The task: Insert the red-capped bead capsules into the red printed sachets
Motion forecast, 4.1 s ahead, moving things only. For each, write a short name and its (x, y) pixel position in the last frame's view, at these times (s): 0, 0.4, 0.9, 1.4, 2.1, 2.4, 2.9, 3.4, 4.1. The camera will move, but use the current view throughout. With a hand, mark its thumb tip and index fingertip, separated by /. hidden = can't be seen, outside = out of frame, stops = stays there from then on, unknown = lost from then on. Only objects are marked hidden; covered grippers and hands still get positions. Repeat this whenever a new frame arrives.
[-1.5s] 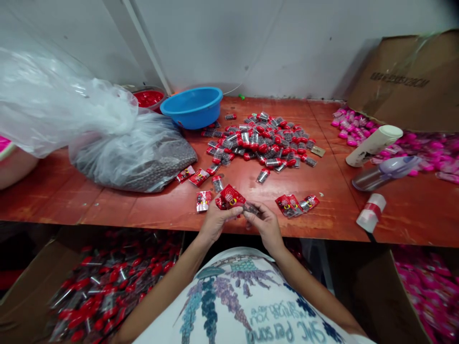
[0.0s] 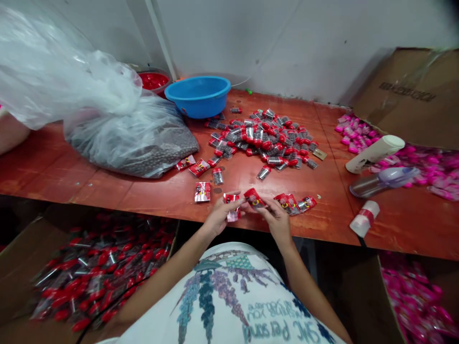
stack of red printed sachets: (232, 203) (237, 201) (225, 198) (221, 195) (224, 194) (223, 194) (220, 191) stops
red-capped bead capsule: (255, 200) (275, 202) stops
red-capped bead capsule: (264, 173) (264, 173) (263, 172) (242, 194) (238, 199) stops
left hand: (244, 202)/(241, 194) (245, 201)/(244, 197) (230, 190)/(226, 188) (222, 187)/(220, 185) (226, 186)/(225, 186) (227, 186)/(226, 185) (233, 192)/(227, 181) (237, 195)/(230, 180) (238, 195)/(230, 182)
right hand: (262, 209)/(261, 198) (248, 209)/(251, 198) (258, 174)/(262, 169) (243, 204)/(240, 189) (243, 207)/(239, 191) (242, 205)/(240, 191) (244, 206)/(243, 193) (246, 208)/(242, 196) (249, 210)/(245, 195)

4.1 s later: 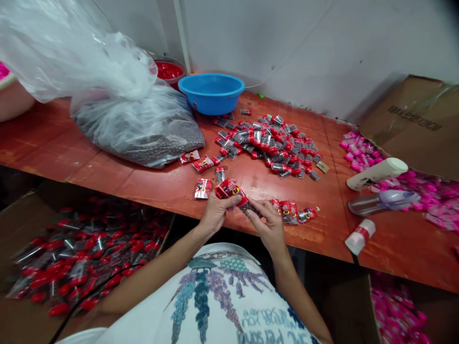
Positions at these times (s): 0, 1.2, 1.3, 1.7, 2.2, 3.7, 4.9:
red-capped bead capsule: (243, 201) (244, 202) (244, 202) (246, 203) (249, 204) (298, 198) (298, 198)
red-capped bead capsule: (220, 174) (220, 174) (220, 174) (220, 174) (220, 174) (220, 174) (240, 195)
left hand: (243, 197)/(235, 183) (240, 193)/(236, 183) (241, 194)/(237, 183) (244, 199)/(238, 185) (248, 208)/(243, 188) (237, 200)/(232, 188) (224, 182)/(221, 184)
right hand: (250, 213)/(248, 198) (253, 213)/(249, 200) (254, 213)/(250, 200) (254, 211)/(251, 199) (251, 212)/(251, 200) (241, 204)/(239, 192) (237, 200)/(241, 186)

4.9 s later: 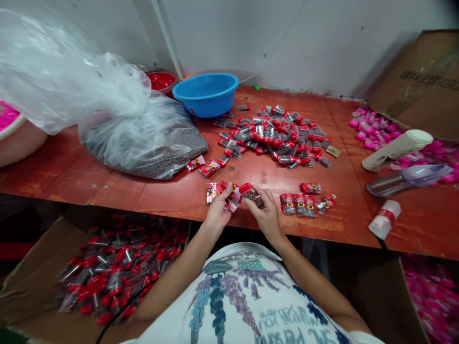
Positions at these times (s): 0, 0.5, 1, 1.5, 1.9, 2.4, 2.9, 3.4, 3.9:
stack of red printed sachets: (230, 196) (231, 196) (231, 195) (234, 196) (234, 195) (233, 188) (235, 190) (241, 192) (246, 198)
red-capped bead capsule: (251, 194) (254, 194) (257, 195) (256, 197) (254, 198) (255, 199) (257, 200) (259, 202) (259, 204)
left hand: (233, 184)/(230, 186) (233, 184)/(231, 186) (234, 185)/(230, 186) (238, 184)/(234, 185) (239, 183)/(234, 184) (247, 192)/(237, 187) (250, 196)/(241, 183) (256, 200)/(249, 190) (261, 203)/(255, 199)
right hand: (249, 200)/(251, 186) (252, 199)/(256, 184) (255, 201)/(259, 187) (253, 204)/(257, 188) (252, 205)/(254, 189) (253, 207)/(253, 190) (254, 205)/(260, 192) (254, 210)/(257, 191) (259, 213)/(260, 196)

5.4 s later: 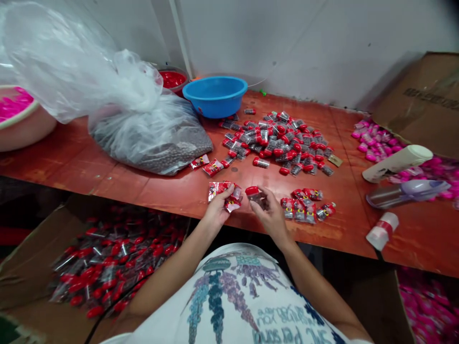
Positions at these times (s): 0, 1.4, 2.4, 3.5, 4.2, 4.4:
stack of red printed sachets: (230, 196) (236, 191) (246, 196) (225, 191) stops
red-capped bead capsule: (256, 196) (258, 201) (261, 202) (333, 198) stops
red-capped bead capsule: (261, 163) (261, 163) (261, 163) (261, 163) (244, 191) (249, 192)
left hand: (234, 186)/(231, 186) (253, 198)/(246, 183) (258, 202)/(252, 189) (232, 186)/(226, 180) (228, 181)/(226, 180) (230, 182)/(227, 181)
right hand: (254, 201)/(258, 184) (254, 208)/(256, 196) (259, 211)/(263, 190) (254, 172)/(249, 166) (250, 197)/(245, 188) (253, 197)/(249, 187)

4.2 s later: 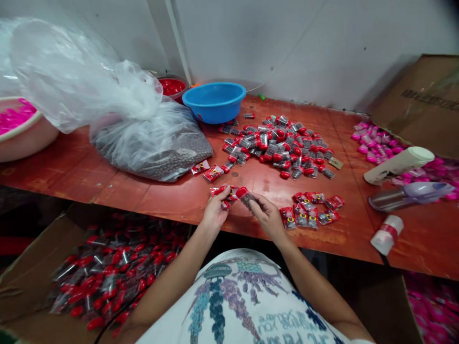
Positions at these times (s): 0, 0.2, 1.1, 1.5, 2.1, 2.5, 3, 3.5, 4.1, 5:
stack of red printed sachets: (226, 195) (227, 196) (227, 197) (226, 195) (229, 191) (233, 191) (233, 191) (236, 192) (237, 194) (240, 196)
red-capped bead capsule: (246, 198) (250, 198) (252, 202) (247, 204) (247, 203) (248, 202) (250, 203) (252, 203) (253, 204) (255, 210)
left hand: (230, 187)/(227, 186) (232, 188)/(228, 187) (232, 190)/(227, 186) (234, 190)/(230, 185) (243, 196)/(236, 193) (247, 198)/(238, 193) (246, 197)/(237, 193) (250, 201)/(244, 195) (251, 200)/(244, 196) (258, 207)/(247, 186)
right hand: (252, 203)/(247, 194) (255, 204)/(250, 193) (258, 208)/(253, 197) (254, 210)/(248, 199) (253, 213)/(249, 199) (257, 216)/(253, 202) (258, 217)/(254, 203) (261, 212)/(258, 199) (258, 217)/(254, 202) (261, 216)/(258, 204)

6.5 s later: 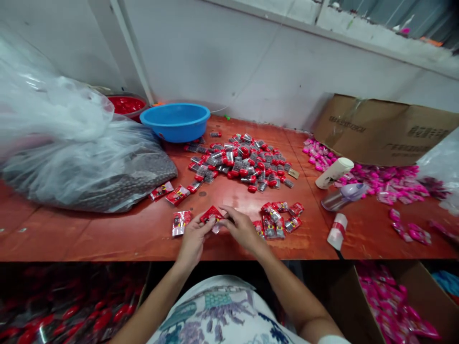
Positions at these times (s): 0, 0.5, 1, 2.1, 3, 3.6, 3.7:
stack of red printed sachets: (212, 216) (198, 218) (197, 220) (203, 221) (202, 218) (204, 219) (206, 219)
red-capped bead capsule: (252, 187) (228, 209) (215, 228) (225, 226) (222, 226) stops
left hand: (218, 219)/(214, 211) (199, 218)/(196, 216) (200, 217)/(197, 215) (210, 216)/(203, 216) (213, 217)/(204, 214) (218, 223)/(209, 213) (221, 226)/(211, 214)
right hand: (223, 218)/(219, 206) (234, 207)/(232, 206) (217, 228)/(218, 218) (224, 227)/(226, 215) (224, 229)/(226, 214) (221, 236)/(222, 226) (222, 235)/(225, 226)

